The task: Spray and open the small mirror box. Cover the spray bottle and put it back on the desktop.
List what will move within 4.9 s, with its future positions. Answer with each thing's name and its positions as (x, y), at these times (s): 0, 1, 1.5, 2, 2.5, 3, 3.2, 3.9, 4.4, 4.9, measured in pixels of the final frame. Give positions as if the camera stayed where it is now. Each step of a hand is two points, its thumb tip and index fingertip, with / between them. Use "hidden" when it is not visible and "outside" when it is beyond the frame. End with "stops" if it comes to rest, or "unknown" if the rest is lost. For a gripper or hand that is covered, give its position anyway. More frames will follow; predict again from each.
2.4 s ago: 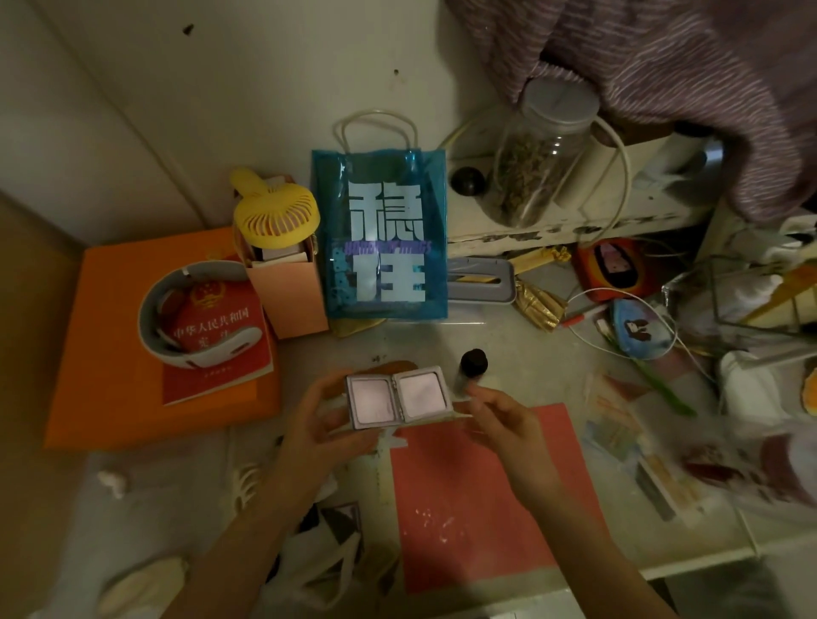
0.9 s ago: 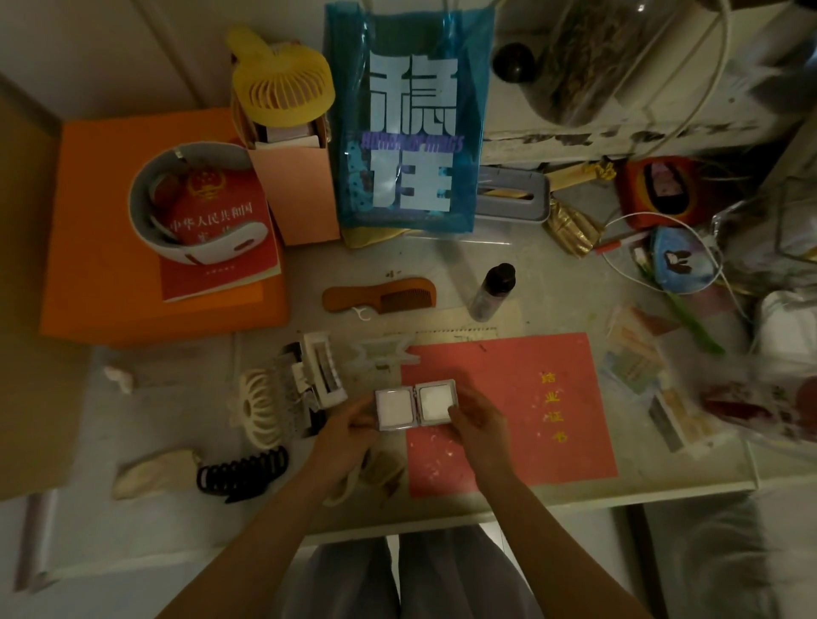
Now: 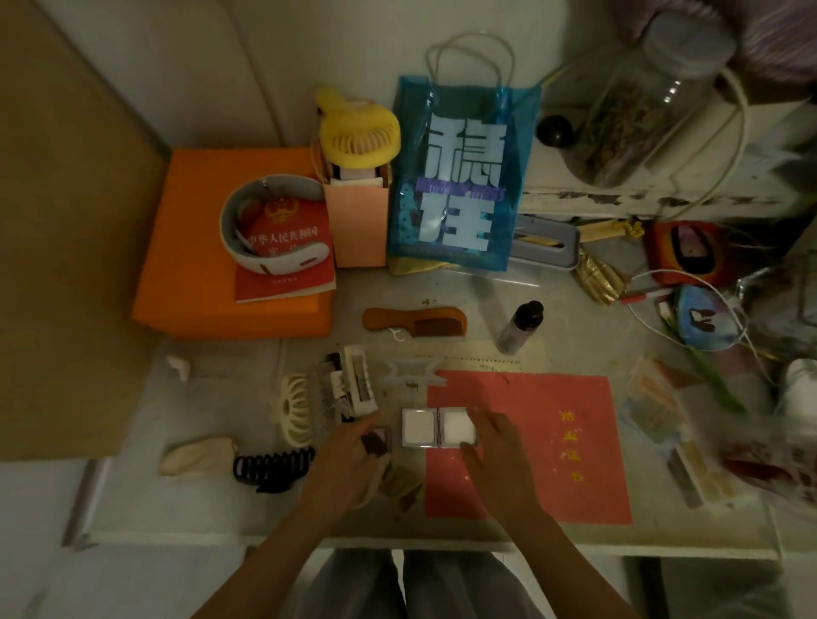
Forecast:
clear spray bottle with black nozzle: (520, 328) (520, 328) (520, 328) (520, 328) (520, 328) (520, 328) (520, 328) (524, 323) (554, 291) (671, 249)
clear plastic bottle cap: hidden hidden hidden (207, 393) (382, 357) (475, 336) (478, 323) (490, 273) (574, 206) (736, 92)
left hand: (378, 446)/(380, 413) (177, 469)/(184, 440) (224, 413)/(220, 381) (217, 406)/(212, 374) (387, 368)/(377, 338) (498, 346)/(480, 329) (495, 334)/(478, 306) (502, 286)/(496, 249) (574, 210)/(586, 164) (743, 73)/(790, 1)
right hand: (464, 446)/(469, 407) (229, 551)/(240, 492) (244, 558)/(262, 503) (279, 483)/(294, 436) (478, 418)/(491, 374) (531, 368)/(556, 336) (519, 347)/(545, 315) (513, 324)/(525, 299) (533, 291)/(558, 235) (655, 222)/(763, 105)

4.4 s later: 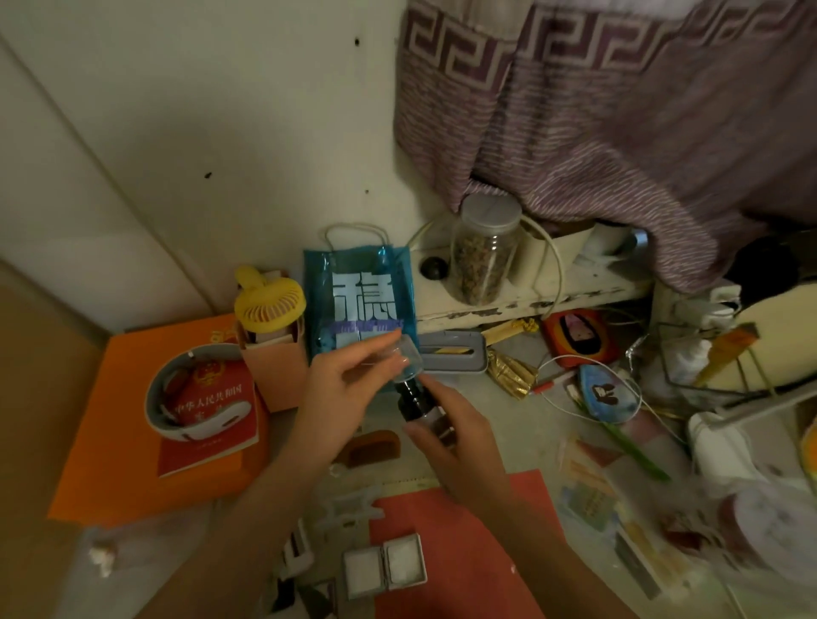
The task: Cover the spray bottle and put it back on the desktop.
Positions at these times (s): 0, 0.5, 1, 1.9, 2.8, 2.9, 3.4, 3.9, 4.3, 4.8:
clear spray bottle with black nozzle: (428, 416) (451, 394) (465, 349) (497, 231) (548, 234) (546, 231) (512, 262) (382, 343) (214, 491) (59, 604)
clear plastic bottle cap: (402, 359) (424, 310) (447, 235) (478, 0) outside outside (498, 22) (329, 196) (153, 432) (17, 564)
left hand: (402, 362)/(403, 327) (422, 298)/(429, 261) (448, 234)/(453, 195) (452, 37)/outside outside outside (490, 3)/outside (339, 190)/(372, 134) (118, 426)/(86, 369) outside/(5, 590)
right hand: (406, 422)/(415, 372) (426, 381)/(461, 301) (417, 315)/(458, 207) (418, 187)/outside (521, 116)/outside (514, 100)/outside (473, 166)/outside (352, 300)/(357, 184) (187, 475)/(165, 424) (52, 589)/(55, 555)

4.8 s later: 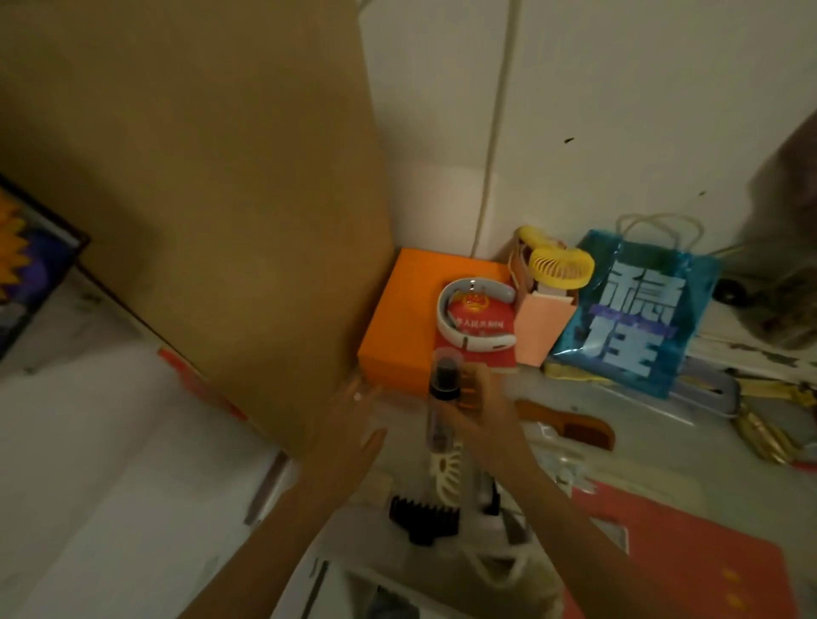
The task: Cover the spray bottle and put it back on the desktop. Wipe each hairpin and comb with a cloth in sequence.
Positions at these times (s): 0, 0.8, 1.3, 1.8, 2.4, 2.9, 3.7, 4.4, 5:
clear spray bottle with black nozzle: (443, 408) (400, 426) (400, 430) stops
clear plastic bottle cap: (446, 368) (394, 414) (397, 419) stops
beige wiping cloth: (371, 491) (371, 491) (368, 495) (364, 473) (410, 483) (446, 496) (475, 545) (468, 570) (482, 559)
left hand: (384, 422)/(374, 384) (352, 470)/(349, 474) (348, 491)/(344, 489) (346, 473)/(338, 473) (390, 473)/(397, 464) (434, 476)/(435, 472) (413, 532)/(412, 490) (425, 545)/(420, 500) (412, 529)/(409, 499)
right hand: (435, 397)/(446, 375) (386, 433)/(401, 412) (386, 440)/(402, 420) (389, 445)/(407, 420) (411, 482)/(416, 467) (459, 488)/(460, 482) (490, 535)/(486, 530) (485, 560)/(482, 550) (499, 554)/(495, 548)

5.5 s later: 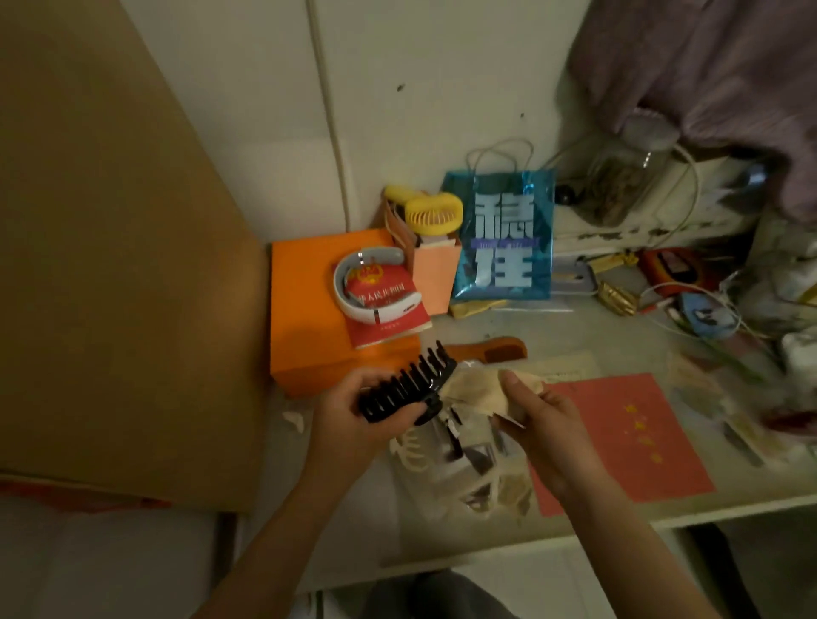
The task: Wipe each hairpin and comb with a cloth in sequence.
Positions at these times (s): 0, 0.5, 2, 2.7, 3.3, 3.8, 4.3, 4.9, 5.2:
beige wiping cloth: (488, 389) (512, 239) outside outside outside (553, 7) (464, 295) (438, 380) (438, 375)
large black claw hair clip: (407, 385) (415, 249) outside outside outside (492, 3) (452, 182) (413, 304) (401, 331)
left hand: (417, 413)/(398, 386) (445, 286)/(421, 218) (474, 20)/outside outside outside outside (424, 175)/(431, 129) (398, 297)/(402, 267) (392, 326)/(393, 304)
right hand: (505, 376)/(487, 379) (527, 231)/(503, 230) outside outside outside outside (529, 130)/(499, 111) (443, 380)/(446, 372) (437, 375)/(448, 371)

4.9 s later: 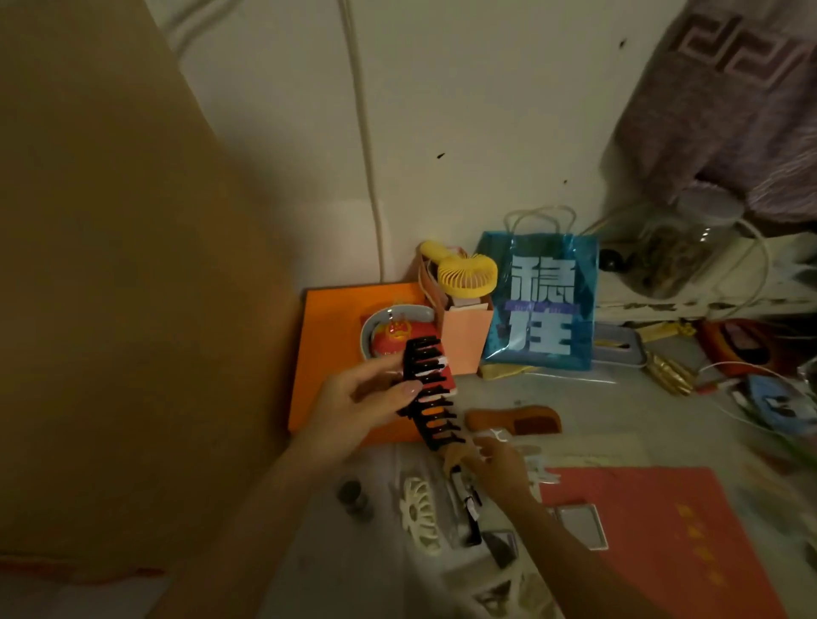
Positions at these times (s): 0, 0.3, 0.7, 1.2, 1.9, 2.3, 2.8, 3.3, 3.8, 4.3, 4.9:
beige wiping cloth: (460, 453) (460, 444) (458, 443) (480, 406) (540, 297) (517, 262) (524, 248) (558, 248) (590, 239) (566, 260) (538, 264)
large black claw hair clip: (430, 393) (419, 408) (419, 409) (434, 391) (477, 343) (473, 314) (470, 319) (467, 326) (475, 283) (465, 248) (430, 256)
left hand: (413, 386)/(421, 351) (409, 406)/(413, 379) (406, 404)/(410, 380) (417, 387)/(421, 357) (449, 330)/(467, 284) (449, 300)/(462, 250) unknown
right hand: (465, 455)/(469, 444) (459, 445)/(472, 440) (462, 436)/(468, 450) (480, 402)/(494, 420) (526, 259)/(575, 241) (527, 243)/(494, 223) (499, 231)/(488, 208) (537, 209)/(509, 184) (541, 194)/(550, 165) (555, 207)/(538, 197) (520, 219)/(489, 208)

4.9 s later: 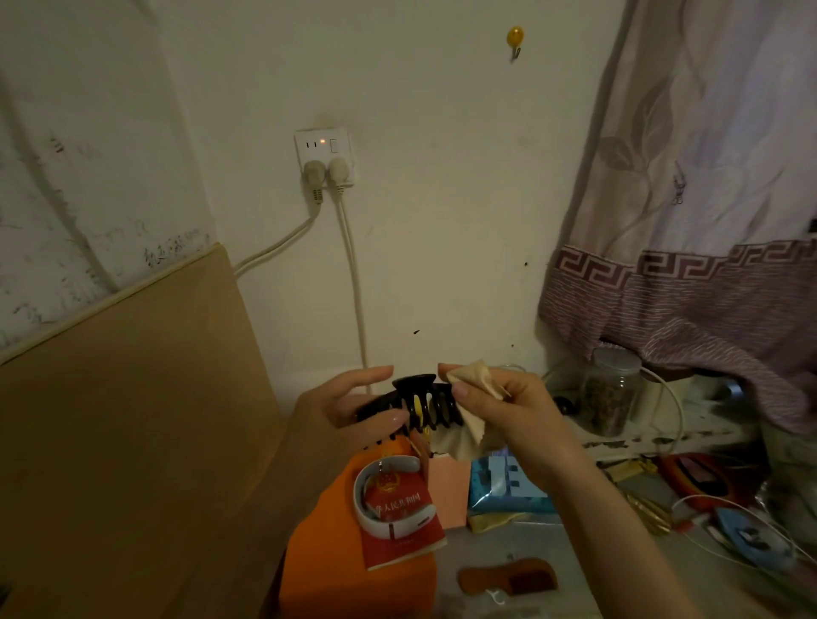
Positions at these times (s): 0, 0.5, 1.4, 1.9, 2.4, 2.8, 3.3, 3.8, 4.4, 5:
beige wiping cloth: (470, 408) (463, 441) (460, 426) (475, 460) (476, 444) (461, 461) (466, 489) (470, 480) (528, 540) (716, 601)
large black claw hair clip: (411, 407) (403, 408) (417, 444) (410, 445) (423, 456) (418, 462) (416, 459) (425, 475) (461, 515) (662, 569)
left hand: (407, 423)/(396, 370) (390, 402)/(375, 374) (413, 408)/(406, 379) (398, 405)/(396, 377) (406, 420)/(414, 378) (402, 424)/(412, 382) (397, 425)/(408, 384) (411, 440)/(420, 404) (442, 476)/(449, 446) (638, 523)/(630, 503)
right hand: (456, 385)/(441, 380) (446, 411)/(447, 405) (438, 417)/(438, 394) (449, 451)/(451, 421) (474, 394)/(450, 422) (445, 424)/(426, 432) (455, 464)/(438, 452) (458, 448)/(442, 452) (512, 505)/(507, 520) (713, 565)/(680, 579)

